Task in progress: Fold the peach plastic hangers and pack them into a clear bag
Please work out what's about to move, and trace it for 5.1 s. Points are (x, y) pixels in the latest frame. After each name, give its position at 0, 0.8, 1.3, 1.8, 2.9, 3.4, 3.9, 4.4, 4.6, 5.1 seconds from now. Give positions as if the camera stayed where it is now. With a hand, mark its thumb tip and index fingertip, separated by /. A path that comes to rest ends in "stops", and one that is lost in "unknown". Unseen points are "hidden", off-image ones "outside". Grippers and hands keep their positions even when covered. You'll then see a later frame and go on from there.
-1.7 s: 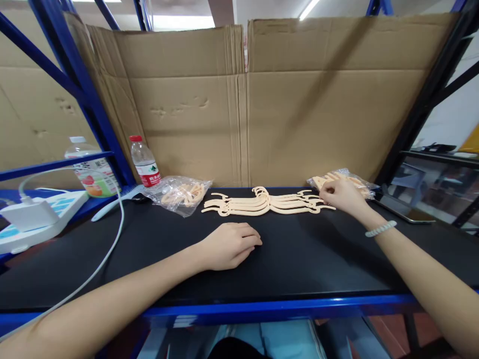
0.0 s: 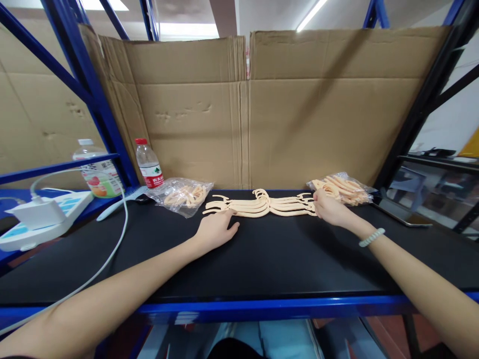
peach plastic folding hanger: (269, 209) (271, 209) (281, 177) (268, 192) (267, 195) (267, 196) (263, 192) (263, 193) (263, 193) (266, 198)
left hand: (237, 223)/(235, 215) (238, 224)/(239, 215) (235, 209)/(232, 209) (244, 215)/(237, 195) (240, 211)/(241, 207) (241, 211)/(240, 208) (239, 209)/(238, 209) (240, 208)/(238, 208) (240, 209)/(237, 209) (242, 209)/(235, 211)

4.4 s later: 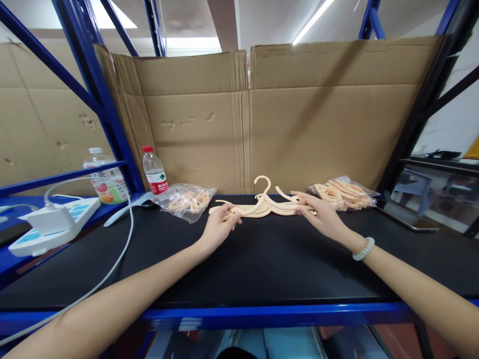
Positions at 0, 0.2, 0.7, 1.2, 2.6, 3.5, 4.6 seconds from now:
peach plastic folding hanger: (265, 198) (265, 198) (268, 203) (277, 229) (271, 240) (263, 251) (262, 248)
left hand: (243, 213)/(241, 213) (243, 214)/(240, 213) (245, 214)/(238, 216) (254, 219)/(248, 221) (264, 225)/(259, 228) (262, 230)/(259, 235) (250, 244)/(267, 241)
right hand: (299, 207)/(298, 214) (295, 210)/(300, 212) (296, 208)/(293, 202) (296, 202)/(292, 203) (273, 230)/(269, 206) (267, 238)/(258, 223) (275, 245)/(262, 244)

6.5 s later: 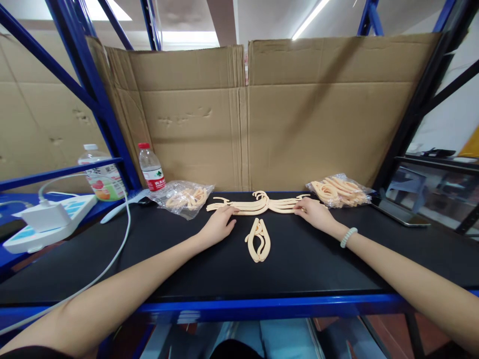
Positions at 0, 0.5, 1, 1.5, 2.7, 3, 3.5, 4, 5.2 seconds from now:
peach plastic folding hanger: (267, 206) (270, 197) (270, 193) (266, 195) (263, 198) (264, 198) (263, 199) (269, 222) (263, 225)
left hand: (234, 221)/(241, 213) (232, 214)/(236, 204) (234, 209)/(229, 203) (233, 205)/(220, 189) (241, 216)/(243, 205) (241, 214)/(242, 205) (238, 205)/(234, 195) (249, 214)/(244, 207) (255, 218)/(254, 212)
right hand: (297, 210)/(295, 212) (303, 200)/(300, 203) (304, 198)/(300, 201) (300, 200)/(297, 202) (297, 201)/(294, 198) (296, 202)/(292, 197) (301, 193)/(304, 185) (293, 201)/(295, 194) (275, 231)/(261, 220)

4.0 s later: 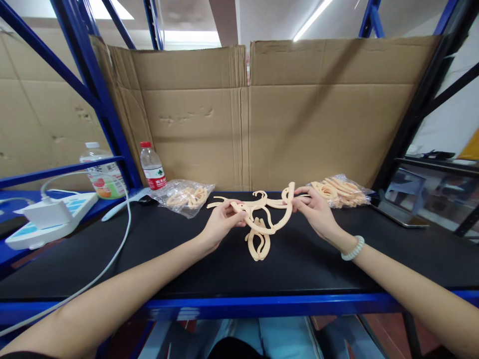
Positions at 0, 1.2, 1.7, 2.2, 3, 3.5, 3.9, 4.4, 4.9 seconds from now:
peach plastic folding hanger: (258, 243) (258, 243) (258, 243) (258, 243) (257, 236) (256, 236) (254, 230) stops
peach plastic folding hanger: (269, 221) (263, 224) (267, 236) (275, 230) (280, 234) (278, 234) (275, 230) stops
left hand: (250, 213)/(244, 206) (255, 217)/(254, 211) (261, 222)/(258, 224) (256, 220)/(257, 214) (259, 259)/(269, 243) (258, 257)/(268, 242) (255, 249)/(265, 236) (253, 241)/(262, 228) (232, 218)/(234, 211)
right hand: (293, 201)/(295, 194) (275, 230)/(262, 219) (272, 241)/(258, 227) (278, 218)/(267, 213) (277, 232)/(274, 226) (283, 258)/(269, 232) (280, 251)/(266, 227) (280, 234)/(270, 208) (302, 205)/(297, 202)

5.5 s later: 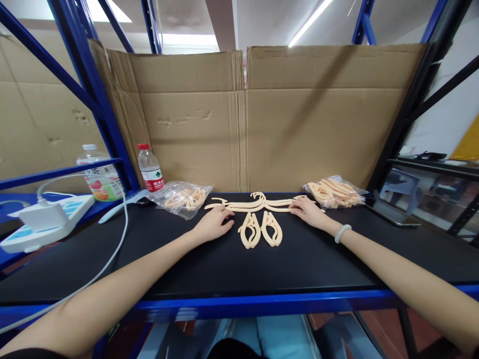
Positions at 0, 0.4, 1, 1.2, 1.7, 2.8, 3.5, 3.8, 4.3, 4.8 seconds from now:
peach plastic folding hanger: (264, 205) (265, 199) (263, 192) (259, 192) (260, 194) (263, 197) (263, 224) (265, 226) (265, 234) (270, 241)
left hand: (233, 222)/(235, 218) (233, 221)/(232, 214) (238, 213)/(234, 196) (239, 214)/(240, 202) (234, 208)/(236, 200) (237, 206)/(236, 200) (252, 217)/(246, 218) (253, 218)/(245, 220) (254, 217)/(250, 224) (259, 223)/(256, 219)
right hand: (290, 210)/(290, 212) (295, 204)/(293, 206) (296, 198)/(294, 200) (293, 201)/(289, 201) (297, 196)/(296, 195) (296, 198)/(296, 191) (276, 218)/(273, 217) (275, 221)/(264, 220) (271, 235)/(258, 230) (273, 230)/(259, 224)

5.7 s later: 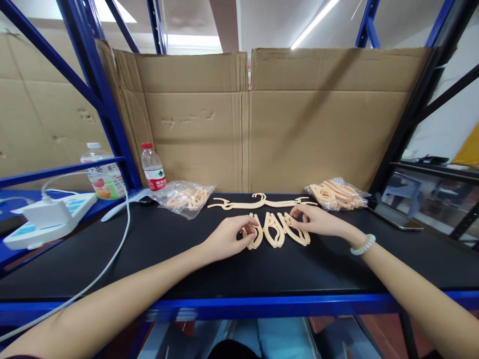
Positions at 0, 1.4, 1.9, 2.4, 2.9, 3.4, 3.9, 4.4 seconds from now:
peach plastic folding hanger: (264, 203) (264, 203) (264, 203) (264, 203) (266, 205) (270, 194) (270, 188) (263, 196)
left hand: (255, 235)/(259, 229) (245, 240)/(257, 237) (229, 215)/(233, 210) (228, 216)/(234, 212) (229, 218)/(235, 213) (231, 217)/(234, 213) (233, 209)/(229, 198) (240, 214)/(240, 204)
right hand: (294, 226)/(291, 219) (292, 243)/(278, 220) (299, 206)/(294, 197) (296, 211)/(289, 206) (293, 211)/(291, 213) (296, 205)/(294, 206) (298, 201)/(296, 203) (296, 203)/(292, 204)

